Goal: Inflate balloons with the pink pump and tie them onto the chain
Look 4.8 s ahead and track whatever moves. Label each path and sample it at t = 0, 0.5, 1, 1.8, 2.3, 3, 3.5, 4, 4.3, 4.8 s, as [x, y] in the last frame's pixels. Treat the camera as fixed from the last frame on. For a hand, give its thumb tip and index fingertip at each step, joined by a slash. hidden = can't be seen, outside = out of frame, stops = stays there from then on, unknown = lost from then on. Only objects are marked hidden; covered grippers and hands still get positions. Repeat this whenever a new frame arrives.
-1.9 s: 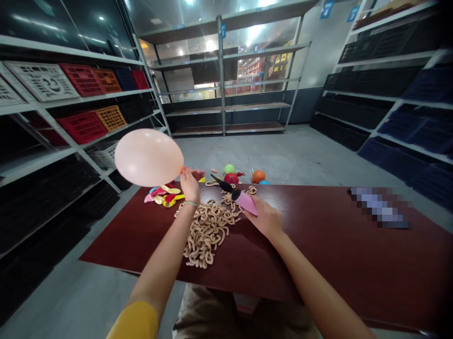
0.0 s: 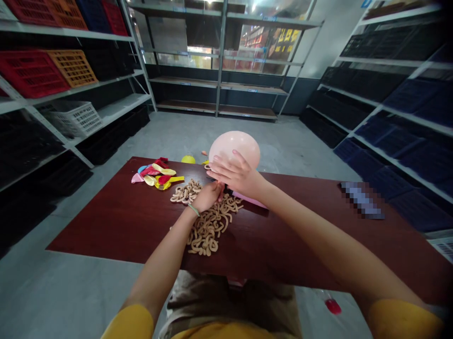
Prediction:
pale pink balloon: [235, 153] [246, 146] [245, 149] [248, 153] [234, 162] [229, 151] [221, 144] [210, 144] [208, 154] [212, 151]
short beige cord piece: hidden hidden hidden [244, 199] [208, 148] [215, 170] [217, 172] [216, 173] [210, 168] [208, 168]
left hand: [227, 183]/[223, 195] [219, 173]/[216, 187] [224, 178]/[223, 183] [224, 178]/[226, 181] [223, 181]/[225, 184] [213, 174]/[216, 175] [211, 172]/[215, 175] [206, 168]/[210, 176] [202, 166]/[203, 174] [202, 172]/[202, 172]
right hand: [226, 179]/[209, 175] [236, 174]/[220, 169] [236, 183]/[219, 177] [248, 191]/[248, 192] [216, 133]/[214, 133] [224, 172]/[224, 175] [225, 172]/[222, 171] [224, 168]/[220, 166] [219, 165]/[216, 164] [218, 165]/[216, 164]

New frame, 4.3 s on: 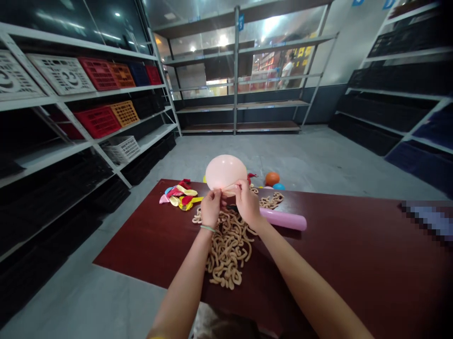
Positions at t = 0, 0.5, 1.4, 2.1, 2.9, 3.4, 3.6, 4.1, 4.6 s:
pale pink balloon: [226, 175] [230, 173] [234, 177] [237, 177] [232, 175] [233, 177] stops
short beige cord piece: [229, 189] [227, 189] [236, 194] [224, 194] [225, 190] [224, 194] [222, 196] [222, 200] [224, 201]
left hand: [221, 188]/[223, 196] [221, 193]/[221, 194] [236, 197]/[235, 202] [233, 196]/[234, 207] [231, 192]/[228, 195] [236, 198]/[232, 199] [233, 197]/[228, 199] [229, 195]/[225, 197] [227, 198]/[228, 194]
right hand: [237, 187]/[235, 185] [237, 186]/[235, 185] [239, 188]/[241, 186] [241, 186]/[231, 186] [237, 194]/[239, 198] [235, 194]/[235, 197] [234, 196]/[235, 198] [235, 191]/[232, 194] [234, 194]/[236, 197]

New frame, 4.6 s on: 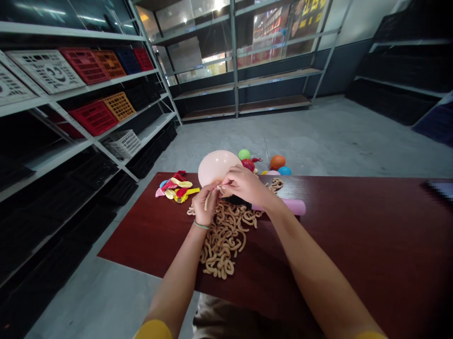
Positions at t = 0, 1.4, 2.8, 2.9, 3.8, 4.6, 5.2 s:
pale pink balloon: [219, 169] [240, 121] hidden hidden hidden hidden hidden
pink hand pump: [266, 204] [266, 204] [266, 204] [266, 204] [262, 203] [257, 210] [256, 210]
pale yellow balloon: hidden hidden [183, 182] [181, 181] [221, 181] [197, 183] [193, 185]
left hand: [216, 189]/[218, 185] [250, 165]/[238, 143] [183, 186]/[182, 186] [183, 183]/[180, 185] [222, 191]/[221, 180] [203, 186]/[202, 180] [205, 184]/[196, 177]
right hand: [222, 186]/[225, 188] [267, 171]/[267, 172] [203, 206]/[204, 207] [203, 206]/[204, 206] [268, 212]/[265, 196] [263, 220]/[261, 203] [262, 220]/[259, 205]

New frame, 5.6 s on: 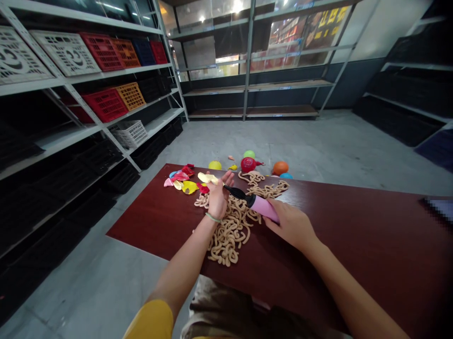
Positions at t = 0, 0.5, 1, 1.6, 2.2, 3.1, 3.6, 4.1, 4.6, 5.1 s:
pink hand pump: [263, 207] [260, 207] [267, 202] [271, 199] [272, 201] [270, 201] [266, 205] [270, 206] [275, 203] [272, 202]
pale yellow balloon: [207, 178] [212, 180] [222, 176] [210, 132] [199, 110] [220, 130] [176, 125] [211, 143] [212, 139] [179, 107]
left hand: [221, 178]/[209, 172] [224, 178]/[225, 171] [231, 170]/[239, 175] [230, 139]/[234, 148] [217, 127]/[222, 137] [239, 154]/[243, 163] [199, 140]/[203, 151] [234, 163]/[237, 173] [241, 162]/[245, 171] [206, 134]/[212, 145]
right hand: [267, 216]/[267, 202] [264, 216]/[264, 201] [266, 211]/[268, 194] [264, 209]/[270, 195] [265, 210]/[270, 196] [266, 210]/[272, 197] [265, 213]/[268, 199] [268, 215]/[272, 201] [270, 210]/[276, 199] [266, 211]/[271, 198]

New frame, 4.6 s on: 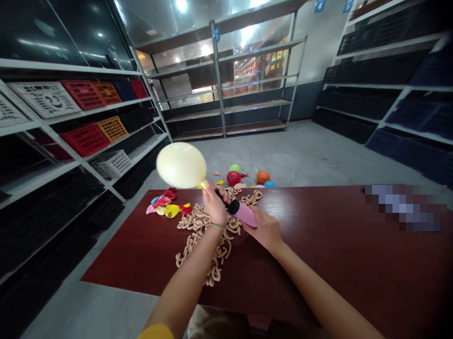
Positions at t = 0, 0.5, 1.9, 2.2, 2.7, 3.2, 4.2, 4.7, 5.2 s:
pale yellow balloon: [181, 166] [147, 145] [146, 144] [191, 157] [140, 142] [187, 152] [154, 140] [196, 153] [134, 175]
left hand: [209, 182]/[214, 189] [174, 163]/[181, 171] [182, 155]/[188, 164] [213, 174]/[219, 182] [182, 158]/[189, 165] [206, 170]/[212, 178] [189, 156]/[195, 164] [217, 180]/[225, 188] [173, 181]/[181, 186]
right hand: [246, 220]/[249, 209] [243, 222]/[245, 209] [243, 220]/[247, 207] [246, 216]/[251, 205] [244, 218]/[248, 206] [245, 219]/[249, 206] [244, 218]/[248, 205] [246, 218]/[249, 204] [249, 216]/[250, 200]

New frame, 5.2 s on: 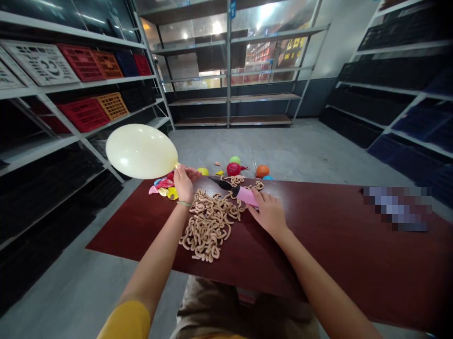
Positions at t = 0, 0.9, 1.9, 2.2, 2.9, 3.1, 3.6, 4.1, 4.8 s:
pale yellow balloon: [142, 152] [230, 159] [240, 165] [243, 163] [239, 164] [236, 170] [231, 171] [246, 178] [219, 166]
short beige cord piece: hidden hidden hidden hidden hidden hidden [228, 188] [206, 149] [208, 179]
left hand: [180, 163]/[187, 169] [217, 187]/[219, 198] [215, 184]/[216, 196] [216, 185]/[219, 192] [215, 185]/[214, 188] [217, 186]/[216, 189] [219, 188]/[219, 190] [218, 190]/[218, 189] [204, 181]/[206, 183]
right hand: [250, 204]/[252, 189] [241, 197]/[233, 189] [226, 183]/[219, 184] [229, 183]/[219, 183] [231, 223]/[225, 223] [231, 232]/[226, 231] [235, 176]/[238, 176] [212, 134]/[215, 135] [213, 176]/[215, 176]

